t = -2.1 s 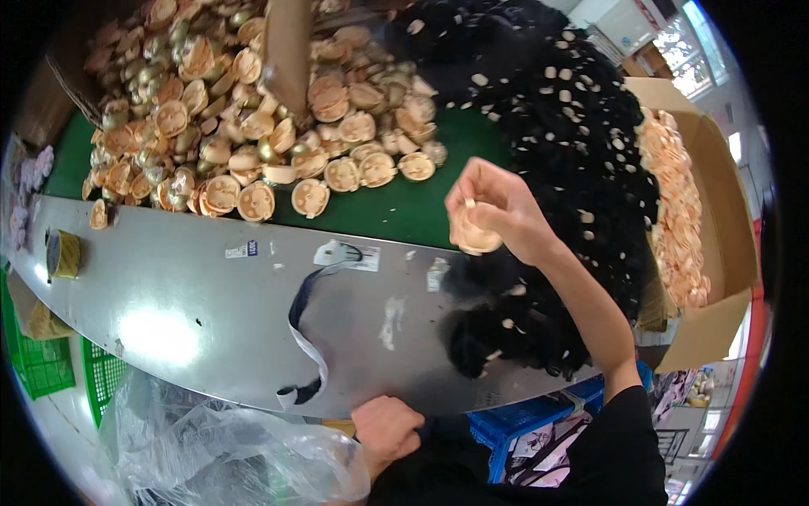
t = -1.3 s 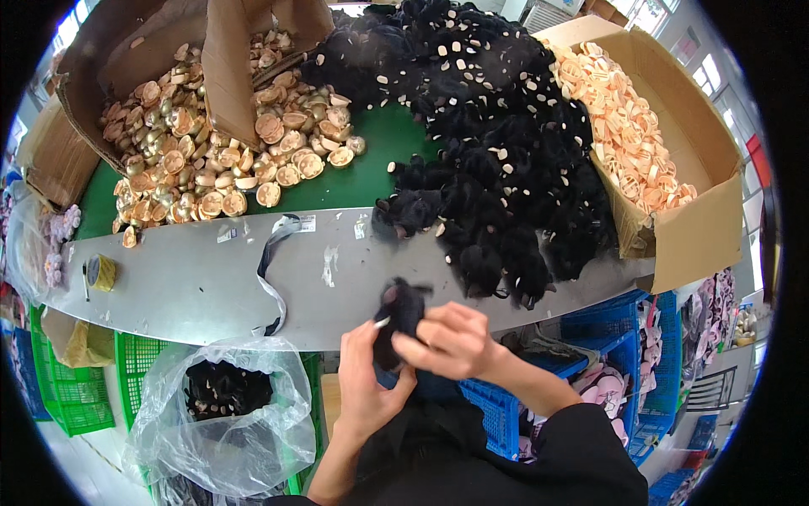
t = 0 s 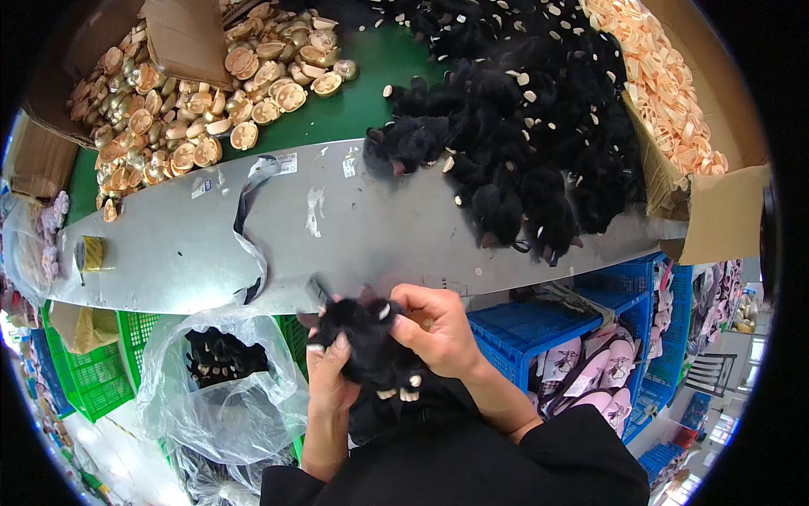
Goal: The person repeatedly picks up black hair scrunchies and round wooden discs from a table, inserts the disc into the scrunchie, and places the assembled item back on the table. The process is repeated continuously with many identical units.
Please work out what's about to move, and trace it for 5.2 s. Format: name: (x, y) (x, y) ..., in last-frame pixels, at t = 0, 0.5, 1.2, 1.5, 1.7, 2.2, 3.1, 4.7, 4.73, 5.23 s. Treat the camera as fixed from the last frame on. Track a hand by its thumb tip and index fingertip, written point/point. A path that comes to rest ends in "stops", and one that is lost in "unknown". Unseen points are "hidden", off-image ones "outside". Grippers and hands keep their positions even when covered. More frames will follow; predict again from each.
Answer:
black plush toy cover: (367, 342) (360, 340) (366, 355) (366, 358) (372, 361) (343, 348) (342, 343) (350, 346) (350, 346) (358, 354)
gold domed plastic shell: hidden hidden hidden hidden hidden (421, 324) (425, 344) (397, 329) (396, 328) (404, 349)
left hand: (344, 337)/(339, 301) (354, 371)/(354, 314) (338, 345)/(341, 321) (336, 359)/(344, 326) (356, 371)/(357, 331) (353, 339)/(334, 312) (331, 331)/(337, 318) (359, 350)/(350, 327) (359, 349)/(350, 326) (362, 353)/(359, 328)
right hand: (386, 320)/(394, 327) (379, 318)/(387, 322) (371, 330)/(383, 326) (371, 332)/(387, 327) (372, 332)/(385, 325) (420, 296)/(403, 282) (413, 350)/(398, 318) (376, 326)/(386, 296) (375, 330)/(383, 296) (368, 367)/(382, 324)

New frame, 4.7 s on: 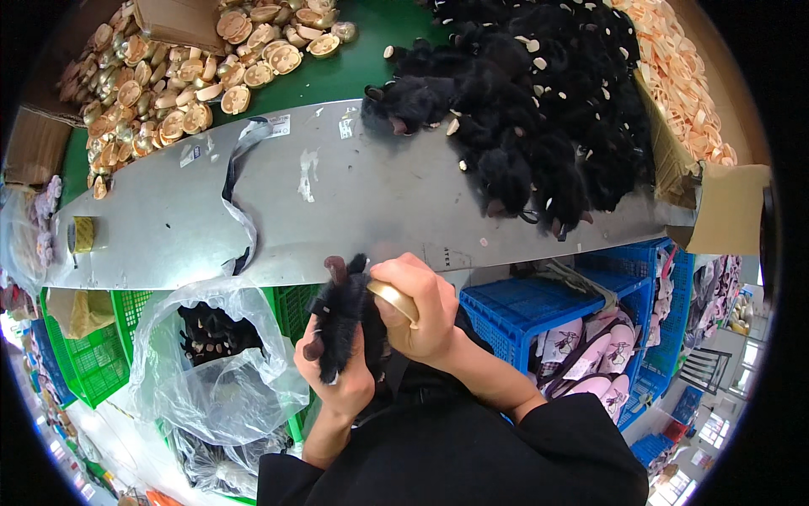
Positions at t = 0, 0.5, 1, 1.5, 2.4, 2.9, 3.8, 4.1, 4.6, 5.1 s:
black plush toy cover: (344, 321) (352, 330) (373, 343) (374, 330) (343, 317) (346, 311) (333, 310) (336, 308) (341, 307) (347, 303)
gold domed plastic shell: (393, 302) (402, 325) (407, 298) (393, 280) (386, 308) (386, 303) (370, 296) (372, 292) (378, 296) (381, 288)
left hand: (353, 325)/(343, 300) (356, 330)/(354, 301) (356, 351)/(364, 305) (394, 356)/(392, 335) (342, 316)/(345, 301) (351, 307)/(352, 290) (331, 303)/(335, 286) (331, 301)/(338, 283) (340, 300)/(347, 285) (353, 303)/(346, 289)
right hand: (369, 305)/(379, 266) (363, 345)/(378, 297) (376, 322)/(379, 285) (365, 293)/(371, 267) (363, 332)/(372, 276) (364, 319)/(373, 269) (368, 308)/(357, 262) (368, 305)/(358, 258) (363, 308)/(367, 263) (358, 288)/(371, 252)

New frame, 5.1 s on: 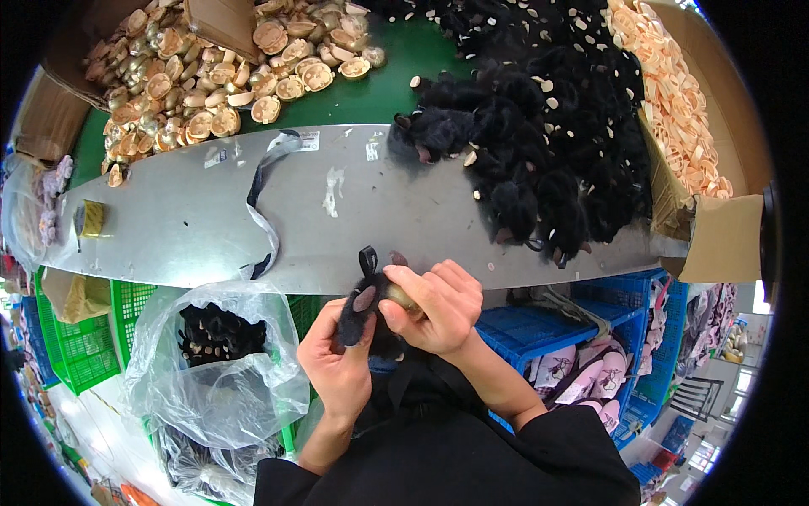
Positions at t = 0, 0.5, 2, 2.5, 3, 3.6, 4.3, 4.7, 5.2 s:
black plush toy cover: (367, 314) (375, 321) (406, 411) (388, 373) (426, 319) (402, 328) (391, 339) (385, 329) (393, 348)
gold domed plastic shell: (401, 301) (407, 318) hidden hidden hidden hidden hidden hidden hidden
left hand: (371, 314)/(364, 300) (393, 324)/(369, 309) (411, 413)/(390, 400) (386, 368)/(363, 376) (398, 356)/(376, 337) (385, 339)/(371, 344) (380, 337)/(370, 345) (366, 340)/(354, 317) (410, 361)/(375, 303)
right hand: (379, 300)/(394, 267) (405, 316)/(398, 270) (425, 426)/(442, 412) (398, 386)/(411, 370) (425, 318)/(436, 274) (394, 360)/(382, 294) (393, 366)/(367, 314) (389, 348)/(364, 311) (405, 322)/(385, 336)

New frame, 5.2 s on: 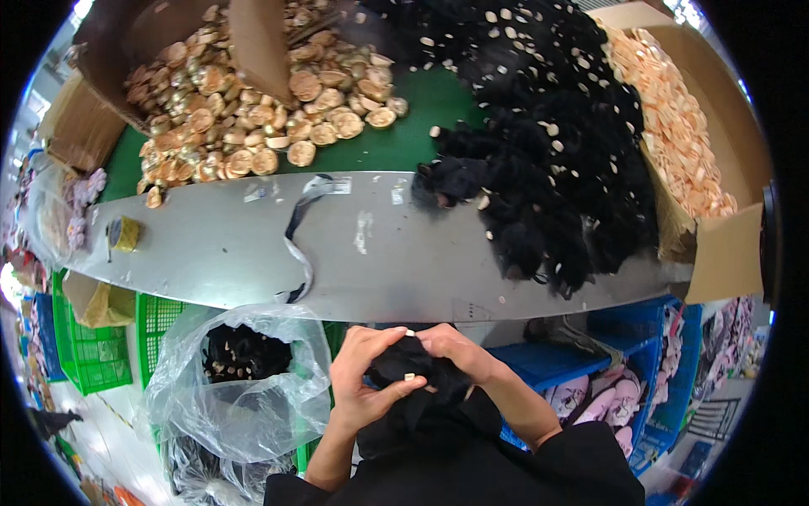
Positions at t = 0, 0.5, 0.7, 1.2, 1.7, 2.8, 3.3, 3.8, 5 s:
black plush toy cover: (411, 369) (423, 335) (436, 328) (434, 337) (423, 333) (408, 357) (400, 350) (388, 328) (391, 328)
peach round plastic disc: hidden hidden hidden hidden (653, 138) (437, 334) (431, 345) (409, 336) (410, 339)
left hand: (426, 380)/(397, 328) (426, 351)/(399, 301) (430, 343)/(415, 307) (426, 340)/(425, 321) (417, 339)/(412, 315) (422, 359)/(412, 337) (417, 351)/(401, 332) (389, 328)/(383, 313) (406, 337)/(389, 334)
right hand: (422, 347)/(404, 360) (538, 259)/(531, 246) (643, 170)/(644, 168) (638, 137)/(646, 134) (643, 130)/(661, 137) (440, 362)/(419, 326) (433, 297)/(429, 324) (404, 307)/(417, 315) (418, 302)/(405, 303)

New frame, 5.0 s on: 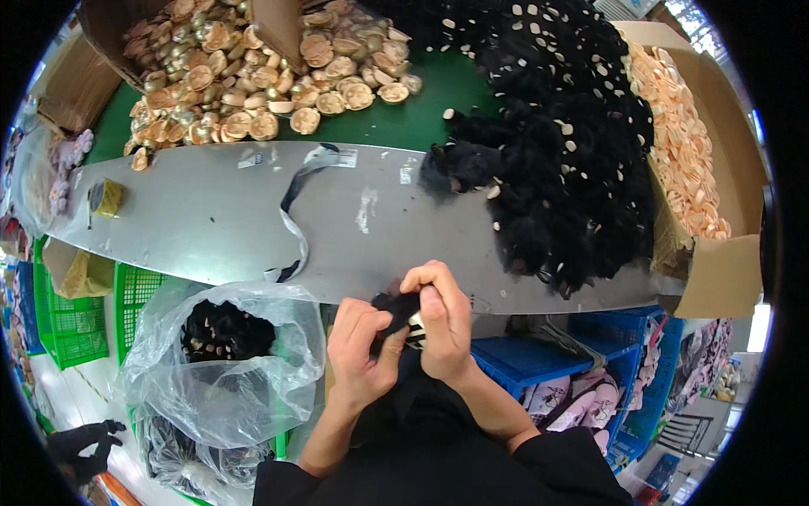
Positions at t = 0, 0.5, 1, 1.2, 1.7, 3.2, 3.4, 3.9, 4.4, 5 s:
gold domed plastic shell: hidden hidden hidden hidden hidden (354, 124) (481, 136) (465, 208) (451, 236) (423, 335)
black plush toy cover: (460, 167) (460, 167) (460, 167) (460, 167) (460, 167) (460, 167) (460, 167) (455, 167) (429, 193) (380, 346)
left hand: (408, 326)/(392, 322) (410, 329)/(391, 330) (421, 333)/(407, 333) (417, 334)/(403, 333) (383, 342)/(375, 341) (385, 340)/(389, 333) (380, 329)/(386, 326) (364, 322)/(365, 314) (359, 343)/(343, 312) (380, 347)/(358, 323)
right hand: (427, 291)/(412, 290) (426, 288)/(411, 296) (433, 284)/(416, 295) (425, 272)/(411, 289) (401, 320)/(417, 279) (358, 113)/(351, 110) (485, 113)/(474, 116) (443, 200)/(449, 199) (422, 234)/(432, 219) (389, 332)/(399, 324)

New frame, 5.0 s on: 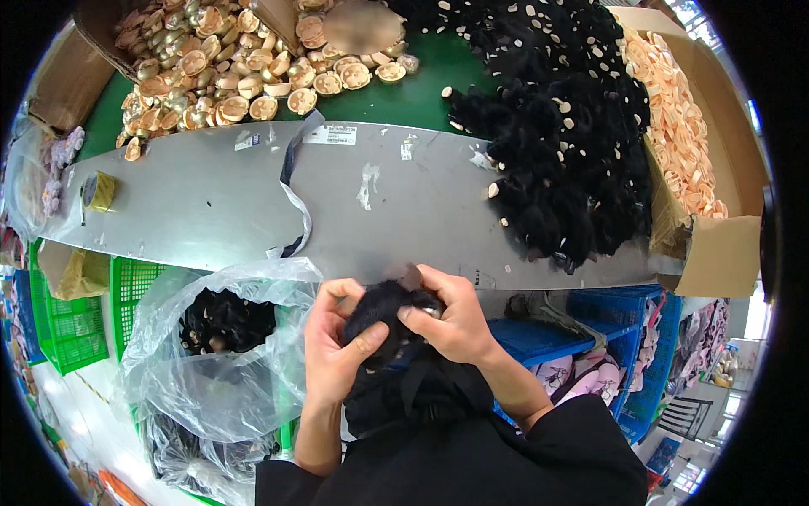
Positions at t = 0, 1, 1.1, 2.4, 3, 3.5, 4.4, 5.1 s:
gold domed plastic shell: (430, 311) hidden hidden (447, 305) hidden hidden hidden hidden
black plush toy cover: (387, 324) (397, 334) (398, 328) (388, 326) (392, 327) (403, 310) (406, 328) (402, 350)
left hand: (387, 325)/(362, 301) (391, 334)/(395, 297) (391, 329)/(396, 299) (376, 330)/(375, 289) (389, 335)/(382, 297) (416, 312)/(387, 279) (394, 339)/(393, 300) (417, 370)/(409, 333)
right hand: (394, 309)/(404, 301) (410, 299)/(401, 294) (412, 299)/(403, 295) (413, 300)/(427, 309) (426, 292)/(436, 305) (430, 278)/(427, 286) (431, 285)/(433, 295) (412, 304)/(425, 307)

